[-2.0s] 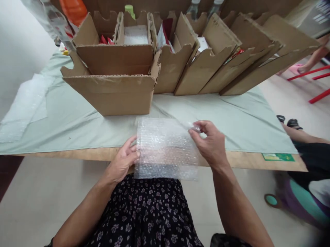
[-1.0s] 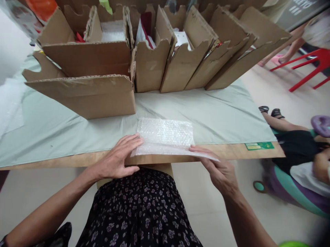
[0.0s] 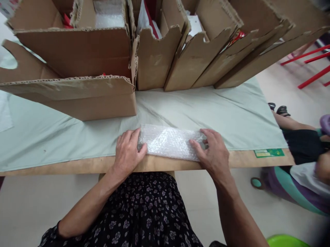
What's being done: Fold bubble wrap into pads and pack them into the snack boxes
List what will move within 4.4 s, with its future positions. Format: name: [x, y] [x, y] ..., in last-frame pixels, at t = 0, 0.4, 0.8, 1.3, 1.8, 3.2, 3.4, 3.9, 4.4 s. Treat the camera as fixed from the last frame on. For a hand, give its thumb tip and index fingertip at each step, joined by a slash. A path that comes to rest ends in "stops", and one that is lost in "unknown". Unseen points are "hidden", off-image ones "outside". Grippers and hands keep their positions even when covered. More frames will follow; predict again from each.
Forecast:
clear bubble wrap sheet: [170, 143] [170, 149] [154, 167] [109, 161] [106, 162] [98, 153] [102, 151] [102, 148] [92, 167]
left hand: [143, 142]/[143, 130] [146, 147]/[142, 116] [121, 162]/[125, 158] [107, 133]/[111, 123] [104, 168]/[111, 165] [96, 172]/[93, 162] [93, 162]/[92, 153] [96, 161]/[97, 152] [86, 183]/[97, 160]
right hand: [192, 139]/[197, 134] [196, 156]/[207, 143] [179, 162]/[181, 148] [124, 179]/[125, 159] [119, 181]/[116, 175] [109, 161]/[111, 162] [111, 157]/[115, 156] [112, 173]/[102, 166] [99, 173]/[95, 171]

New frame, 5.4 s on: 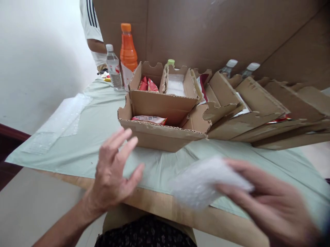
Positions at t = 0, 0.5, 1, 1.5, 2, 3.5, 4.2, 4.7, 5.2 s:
clear bubble wrap sheet: [206, 183] [179, 115] [174, 119] [169, 121] [174, 117] hidden [177, 126] stops
cardboard box with red snack packets: [162, 123] [157, 127] [156, 126] [156, 126] [155, 126] [155, 124] [159, 126] [141, 166] [149, 173]
left hand: [140, 160]/[139, 139] [136, 143]/[142, 142] [138, 144]/[142, 143] [137, 145]/[142, 143] [137, 145]/[142, 143] [136, 143]/[130, 131] [139, 137]/[134, 123] [117, 179]/[113, 156] [112, 168]/[114, 157]
right hand: [208, 179]/[197, 166] [184, 111]/[189, 114] [181, 117]/[187, 119] [175, 119]/[182, 123] [182, 117]/[184, 122] [176, 123]/[177, 127] [174, 146]/[176, 133] unknown

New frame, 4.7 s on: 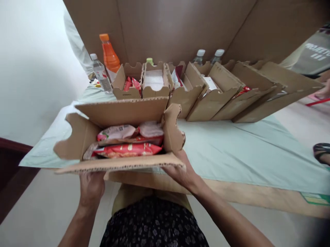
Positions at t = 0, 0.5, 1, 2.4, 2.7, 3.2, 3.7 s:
cardboard box with red snack packets: [126, 141] [129, 151] [87, 116] [109, 91] stops
stack of long bubble wrap sheets: [59, 123] [59, 123] [59, 123] [59, 123] [59, 123] [63, 119] [79, 122]
left hand: [109, 152]/[107, 140] [108, 151]/[110, 144] [88, 132]/[92, 129] [111, 118]/[109, 111] [97, 130]/[94, 122] [67, 128]/[70, 127] [90, 136]/[85, 130]

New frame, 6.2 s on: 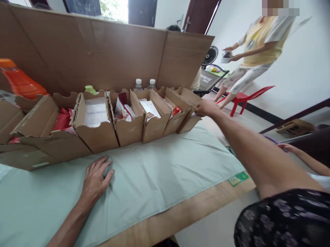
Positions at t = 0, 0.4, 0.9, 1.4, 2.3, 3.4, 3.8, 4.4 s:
folded bubble wrap piece: hidden [146, 163] [125, 183] [128, 180] [129, 201] [130, 200] [138, 204] [122, 204]
small bubble wrap pad: hidden hidden hidden [170, 101] [135, 184] [136, 183] [137, 197] [129, 185]
small bubble wrap pad: hidden hidden hidden hidden hidden hidden [132, 190] [127, 180]
left hand: [110, 169]/[111, 163] [143, 197]/[128, 170] [121, 179]/[114, 162] [120, 181]/[124, 169] [123, 184]/[118, 160] [123, 186]/[127, 177] [125, 203]/[131, 194] [119, 191]/[122, 167]
right hand: [195, 105]/[197, 107] [173, 166]/[172, 169] [178, 107]/[176, 109] [172, 102]/[174, 102] unknown

